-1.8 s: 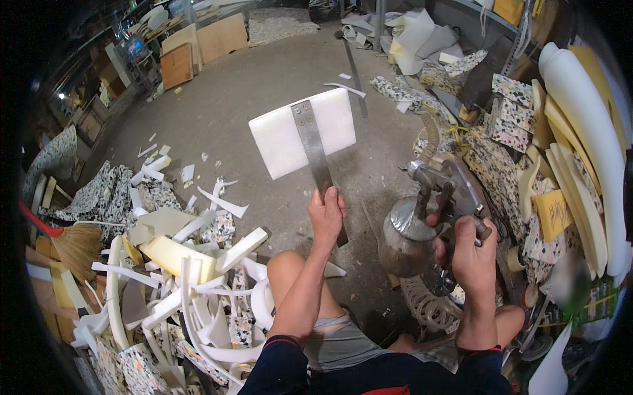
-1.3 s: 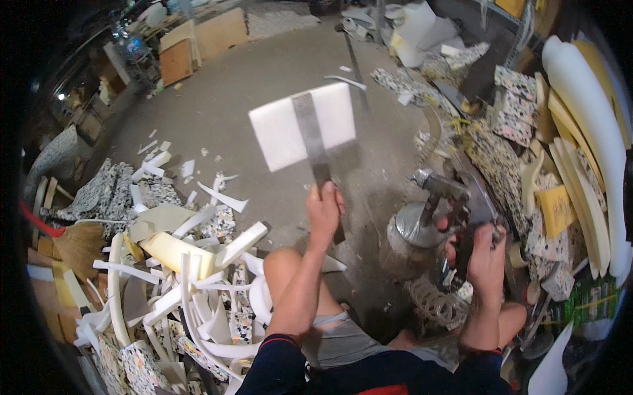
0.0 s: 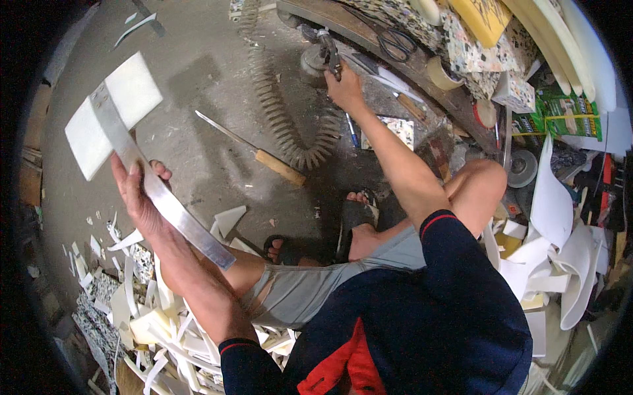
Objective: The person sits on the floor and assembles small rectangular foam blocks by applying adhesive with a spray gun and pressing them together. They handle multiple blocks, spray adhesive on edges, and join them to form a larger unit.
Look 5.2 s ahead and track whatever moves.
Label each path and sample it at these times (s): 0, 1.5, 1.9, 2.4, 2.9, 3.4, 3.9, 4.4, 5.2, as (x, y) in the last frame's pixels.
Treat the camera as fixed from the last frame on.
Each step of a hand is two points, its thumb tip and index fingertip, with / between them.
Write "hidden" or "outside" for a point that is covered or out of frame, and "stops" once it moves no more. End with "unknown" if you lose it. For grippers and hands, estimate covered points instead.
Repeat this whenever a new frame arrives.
white foam pad with metal bracket: (116, 120) (137, 125) (157, 110) (164, 108) (148, 127) (144, 130) (148, 125) (148, 134) (177, 136)
speckled foam block: (392, 132) (370, 124) (354, 170) (226, 239) (204, 265) (125, 141) (149, 104) (151, 115) (154, 130)
coiled air hose: (277, 123) (279, 179) stops
left hand: (135, 167)/(119, 145) (136, 165)/(138, 140) (160, 155)/(154, 129) (188, 141)/(161, 125) (178, 152)/(147, 140) (185, 186)/(156, 142) (184, 193)/(164, 127) (184, 197)/(165, 131) (181, 189)/(172, 123)
right hand: (321, 73)/(331, 60) (382, 147)/(381, 109) (395, 158)/(361, 139) (249, 197)/(244, 172) (243, 259)/(232, 168) (208, 131)/(166, 60) (227, 109)/(198, 25) unknown

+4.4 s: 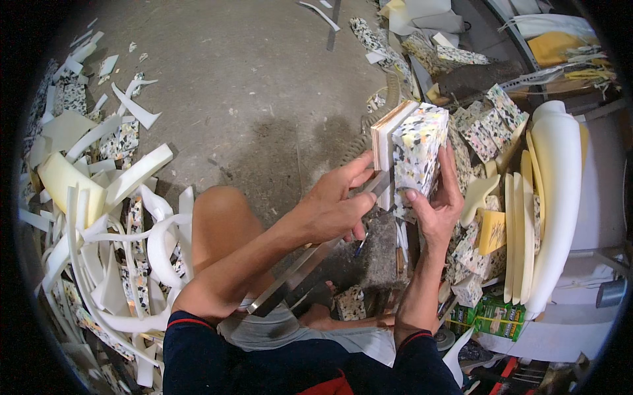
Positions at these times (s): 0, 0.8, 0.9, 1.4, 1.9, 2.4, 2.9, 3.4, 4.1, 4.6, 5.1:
white foam pad with metal bracket: (385, 148) (376, 164) (371, 168) (371, 173) (366, 170) (363, 178) (400, 148) (407, 162) (405, 167) (381, 177) (387, 179)
speckled foam block: (416, 159) (405, 161) (399, 161) (393, 165) (387, 163) (384, 173) (419, 159) (427, 168) (424, 178) (400, 184) (408, 184)
left hand: (370, 200)/(374, 152) (374, 195)/(381, 155) (370, 191)/(378, 161) (365, 176)/(365, 184) (364, 173)/(365, 172) (359, 188)/(366, 186) (368, 206)/(372, 153) (368, 207)/(392, 155) (369, 180)/(381, 170) (378, 174)/(372, 165) (388, 177)/(384, 167)

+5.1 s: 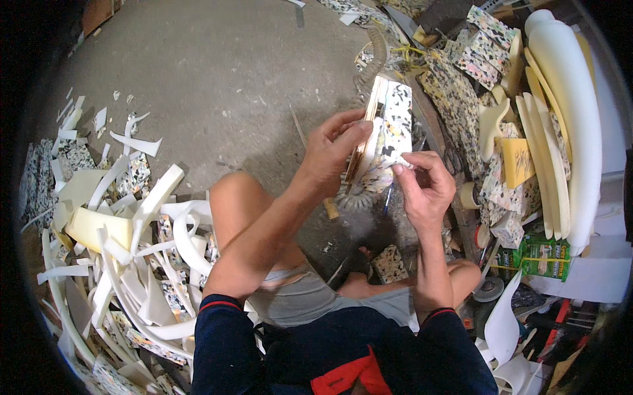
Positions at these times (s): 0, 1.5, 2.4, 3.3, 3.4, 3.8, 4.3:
white foam pad with metal bracket: (370, 125) (418, 152) (415, 140) (298, 90) (290, 124) (281, 174) (281, 184)
speckled foam block: (395, 124) (393, 154) (386, 152) (310, 126) (287, 120) (264, 142) hidden
left hand: (368, 123)/(368, 116) (355, 162)/(352, 101) (351, 166)/(350, 111) (266, 101)/(302, 91) (237, 97)/(281, 82) (122, 133)/(137, 123) (261, 159)/(251, 139)
right hand: (394, 166)/(404, 158) (391, 158)/(408, 162) (395, 139)/(407, 152) (361, 92)/(353, 61) (352, 125)/(361, 99) (287, 202)/(298, 203) (260, 147)/(270, 127)

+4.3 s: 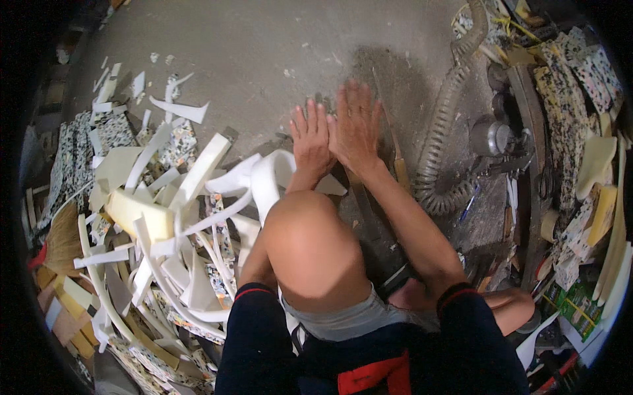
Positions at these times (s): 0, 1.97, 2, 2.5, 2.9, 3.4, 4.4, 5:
white foam pad with metal bracket: (358, 196) (358, 196) (358, 196) (358, 196) (358, 196) (358, 196) (358, 196) (347, 164)
metal spray gun: (498, 140) (498, 140) (498, 140) (503, 142) (513, 182) (512, 189) (525, 191) (521, 219)
long knife with wooden handle: (398, 153) (498, 230) (500, 229) (494, 234) stops
coiled air hose: (435, 143) (435, 143) (435, 143) (435, 143) (432, 202) (420, 227) (407, 242) (441, 237)
left hand: (332, 134)/(320, 108) (242, 254)/(243, 225) (276, 257)/(274, 227) (463, 190)/(460, 206) (489, 206)/(491, 209) (476, 208)/(485, 217) (487, 235)/(496, 210) (375, 174)/(362, 177)
right hand: (332, 121)/(346, 96) (476, 222)/(499, 227) (476, 224)/(498, 230) (501, 155)/(503, 159) (528, 218)/(523, 218) (525, 239)/(524, 227) (544, 232)/(536, 234) (538, 248)/(537, 237)

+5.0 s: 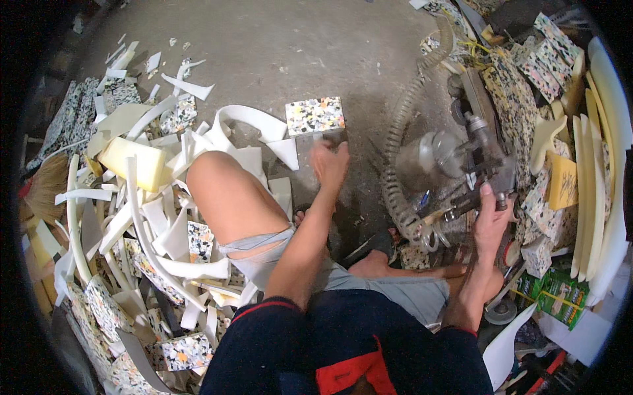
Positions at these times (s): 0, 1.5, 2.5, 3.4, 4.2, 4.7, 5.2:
white foam pad with metal bracket: (320, 136) (331, 63) (317, 63) (299, 56) (302, 56) (301, 60) (326, 128)
metal spray gun: (463, 160) (455, 128) (407, 145) (450, 152) (367, 198) (448, 173) (495, 172)
speckled foam block: (315, 116) (320, 7) (304, 12) (282, 10) (288, 10) (286, 14) (326, 107)
coiled air hose: (392, 168) (418, 246) (407, 262) (419, 263) (399, 275) (424, 270) (440, 220)
left hand: (343, 148)/(332, 153) (350, 82)/(346, 85) (332, 80)/(331, 77) (324, 78)/(322, 83) (325, 78)/(324, 84) (325, 82)/(321, 89) (337, 131)/(333, 139)
right hand: (486, 185)/(486, 183) (469, 145)/(458, 118) (436, 181)/(416, 141) (479, 172)/(454, 156) (397, 239)/(381, 181) (485, 200)/(462, 183) (528, 202)/(512, 170)

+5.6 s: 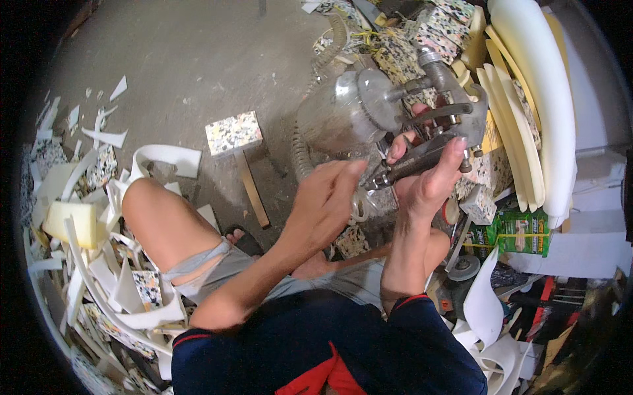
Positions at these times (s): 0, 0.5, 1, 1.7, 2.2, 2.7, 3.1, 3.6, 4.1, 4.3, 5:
white foam pad with metal bracket: (240, 158) (240, 158) (240, 158) (240, 158) (240, 158) (240, 158) (247, 151) (246, 55) (216, 57) (231, 67) (275, 109)
metal spray gun: (396, 114) (392, 119) (398, 123) (402, 121) (372, 160) (364, 147) (362, 130) stops
speckled foam block: (233, 133) (233, 133) (233, 133) (233, 133) (233, 133) (233, 135) (235, 129) (244, 21) (220, 21) (243, 26) (298, 83)
speckled foam block: (352, 242) (352, 242) (352, 242) (352, 242) (352, 242) (352, 242) (352, 242) (349, 242) (360, 233) (376, 203) (387, 180)
coiled air hose: (302, 163) (242, 187) (239, 190) (242, 187) (284, 179) (307, 160) (318, 141) (312, 150) stops
left hand: (354, 166)/(361, 174) (370, 162)/(379, 185) (382, 178)/(388, 194) (390, 186)/(403, 181) (279, 175)/(275, 179) (256, 188)/(242, 192) (244, 160)/(250, 168) (257, 82)/(255, 77) (221, 78)/(217, 57) (231, 86)/(219, 67) (266, 125)/(266, 104)
right hand: (467, 140)/(436, 106) (479, 154)/(453, 109) (493, 157)/(465, 118) (499, 159)/(470, 121) (421, 167)/(402, 152) (379, 152)/(373, 150) (353, 140)/(369, 132) (345, 261)/(358, 246) (361, 261)/(363, 223) (368, 235)/(378, 187) (425, 176)/(374, 152)

